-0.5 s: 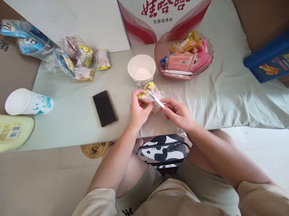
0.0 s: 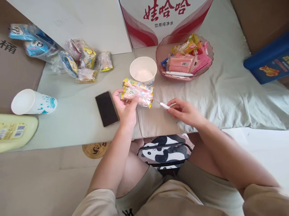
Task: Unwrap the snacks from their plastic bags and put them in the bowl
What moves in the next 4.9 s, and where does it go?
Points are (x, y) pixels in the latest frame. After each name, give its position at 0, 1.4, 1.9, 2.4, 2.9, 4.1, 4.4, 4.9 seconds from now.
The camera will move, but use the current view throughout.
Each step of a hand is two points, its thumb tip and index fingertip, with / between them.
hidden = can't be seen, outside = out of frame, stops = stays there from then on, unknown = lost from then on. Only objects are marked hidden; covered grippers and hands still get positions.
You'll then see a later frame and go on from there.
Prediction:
white craft knife: (166, 106) (186, 94) stops
bunch of yellow and orange snack bars: (138, 94) (160, 104) (159, 107) (159, 108) (158, 110) (210, 61) (174, 63) (170, 65)
clear plastic wrap: (138, 94) (158, 104) (156, 109) (158, 111) (158, 116) (158, 112) (158, 110) (159, 109)
left hand: (139, 96)/(124, 89) (143, 104)/(145, 98) (143, 119)/(146, 120) (138, 103)/(137, 110) (148, 109)/(146, 110) (140, 98)/(141, 102) stops
right hand: (167, 109)/(167, 107) (175, 104)/(175, 94) (174, 114)/(172, 115) (176, 109)/(177, 103) (166, 116)/(158, 106) (183, 77)/(194, 71) (179, 71)/(181, 56) (172, 68)/(176, 67)

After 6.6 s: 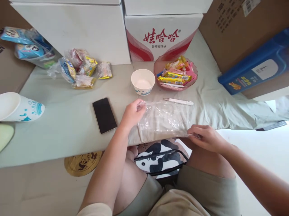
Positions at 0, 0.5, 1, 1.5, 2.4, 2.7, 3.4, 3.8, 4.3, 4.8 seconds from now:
clear plastic wrap: (164, 119) (160, 122) (159, 124) (154, 120) (157, 110) (157, 106) (164, 108) (163, 112) (157, 114) (160, 119)
left hand: (147, 106)/(145, 105) (134, 108)/(128, 103) (154, 144)/(155, 133) (146, 150)/(154, 135) (136, 108)/(132, 107) (132, 101)/(130, 107) (145, 114)/(141, 108) (140, 108)/(133, 107) (133, 109)/(134, 108) (135, 115)/(135, 106)
right hand: (190, 134)/(189, 138) (190, 142)/(189, 147) (162, 126)/(156, 127) (170, 127)/(162, 124) (182, 108)/(183, 107) (182, 107)/(181, 110) (199, 101)/(191, 106) (194, 103)/(190, 105) (183, 112)/(178, 112) (181, 123)/(178, 121)

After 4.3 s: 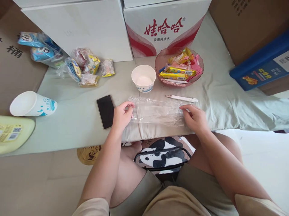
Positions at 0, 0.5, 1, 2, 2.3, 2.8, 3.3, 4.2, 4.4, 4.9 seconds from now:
clear plastic wrap: (157, 112) (160, 117) (162, 119) (159, 105) (157, 109) (163, 113) (161, 107) (159, 108) (158, 103) (160, 103)
left hand: (133, 107)/(134, 106) (135, 112)/(136, 103) (137, 113)/(138, 107) (153, 104)/(155, 105) (152, 105)/(153, 104) (146, 105)/(150, 107) (157, 109)/(156, 104) (150, 108)/(144, 104) (147, 105)/(139, 97) (160, 109)/(156, 101)
right hand: (185, 110)/(179, 110) (182, 121)/(179, 119) (183, 123)/(179, 119) (162, 101)/(163, 102) (165, 107)/(161, 105) (176, 102)/(172, 98) (171, 103)/(170, 94) (170, 105)/(174, 105) (171, 104)/(174, 99) (168, 108)/(171, 109)

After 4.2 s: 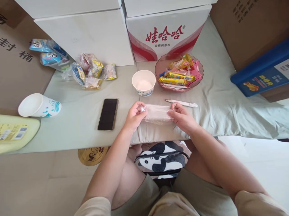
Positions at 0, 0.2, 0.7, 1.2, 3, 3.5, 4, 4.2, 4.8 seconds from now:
clear plastic wrap: (158, 113) (157, 107) (159, 107) (157, 109) (146, 83) stops
bunch of yellow and dark snack bars: (110, 72) (110, 72) (110, 72) (110, 72) (110, 72) (112, 73) (128, 96) (138, 111) (155, 107)
clear plastic wrap: (109, 71) (109, 71) (109, 71) (109, 71) (109, 71) (111, 72) (127, 95) (136, 109) (156, 107)
left hand: (149, 112)/(144, 108) (146, 109)/(138, 101) (159, 114)/(155, 105) (156, 109)/(154, 108) (112, 78)/(110, 73) (117, 83)/(116, 77) unknown
right hand: (169, 110)/(173, 109) (170, 109)/(173, 103) (167, 112)/(170, 114) (164, 109)/(168, 100) (162, 110)/(159, 110) (158, 109)/(156, 110) (162, 112)/(159, 112) (164, 110)/(161, 110) (159, 112)/(161, 101)

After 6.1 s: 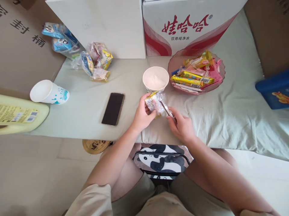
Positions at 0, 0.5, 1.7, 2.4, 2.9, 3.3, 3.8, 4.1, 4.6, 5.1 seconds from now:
white craft knife: (169, 112) (165, 114) (186, 109) stops
bunch of yellow and dark snack bars: (156, 104) (156, 105) (162, 117) (161, 113) (162, 115) (165, 117) stops
clear plastic wrap: (157, 104) (157, 105) (162, 116) (158, 110) (155, 113) (161, 114) (163, 114) (164, 118) (160, 123) (162, 126)
left hand: (160, 111)/(150, 95) (161, 112)/(151, 96) (157, 118)/(159, 116) (149, 106)/(147, 108) (134, 106)/(135, 102) (150, 113)/(149, 102) (138, 110)/(138, 112) (141, 120)/(142, 123) (140, 113)/(144, 111) (150, 115)/(146, 124)
right hand: (170, 116)/(167, 108) (167, 118)/(160, 108) (169, 122)/(167, 113) (168, 118)/(165, 109) (174, 115)/(167, 109) (183, 113)/(182, 113) (192, 112)/(189, 114) (185, 119)/(182, 110) (177, 133)/(183, 138) (179, 126)/(175, 119)

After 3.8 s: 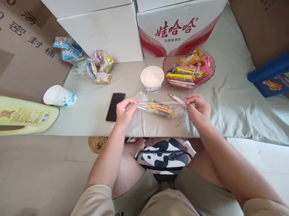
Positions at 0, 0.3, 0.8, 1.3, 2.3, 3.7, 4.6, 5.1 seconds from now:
bunch of yellow and dark snack bars: (161, 109) (160, 110) (161, 112) (162, 111) (166, 118) (187, 60) (183, 61) (183, 59)
clear plastic wrap: (160, 107) (160, 111) (158, 116) (160, 119) (158, 122) (162, 121) stops
left hand: (137, 105)/(137, 106) (140, 114)/(142, 117) (139, 108)/(143, 106) (149, 109)/(146, 118) (155, 118)/(151, 117) (142, 111)/(141, 109) stops
right hand: (187, 104)/(184, 106) (180, 110)/(177, 102) (174, 124)/(181, 130) (175, 117)/(172, 112) (166, 120)/(158, 112) (184, 71)/(188, 54) (187, 64)/(188, 62) (190, 72)/(185, 73)

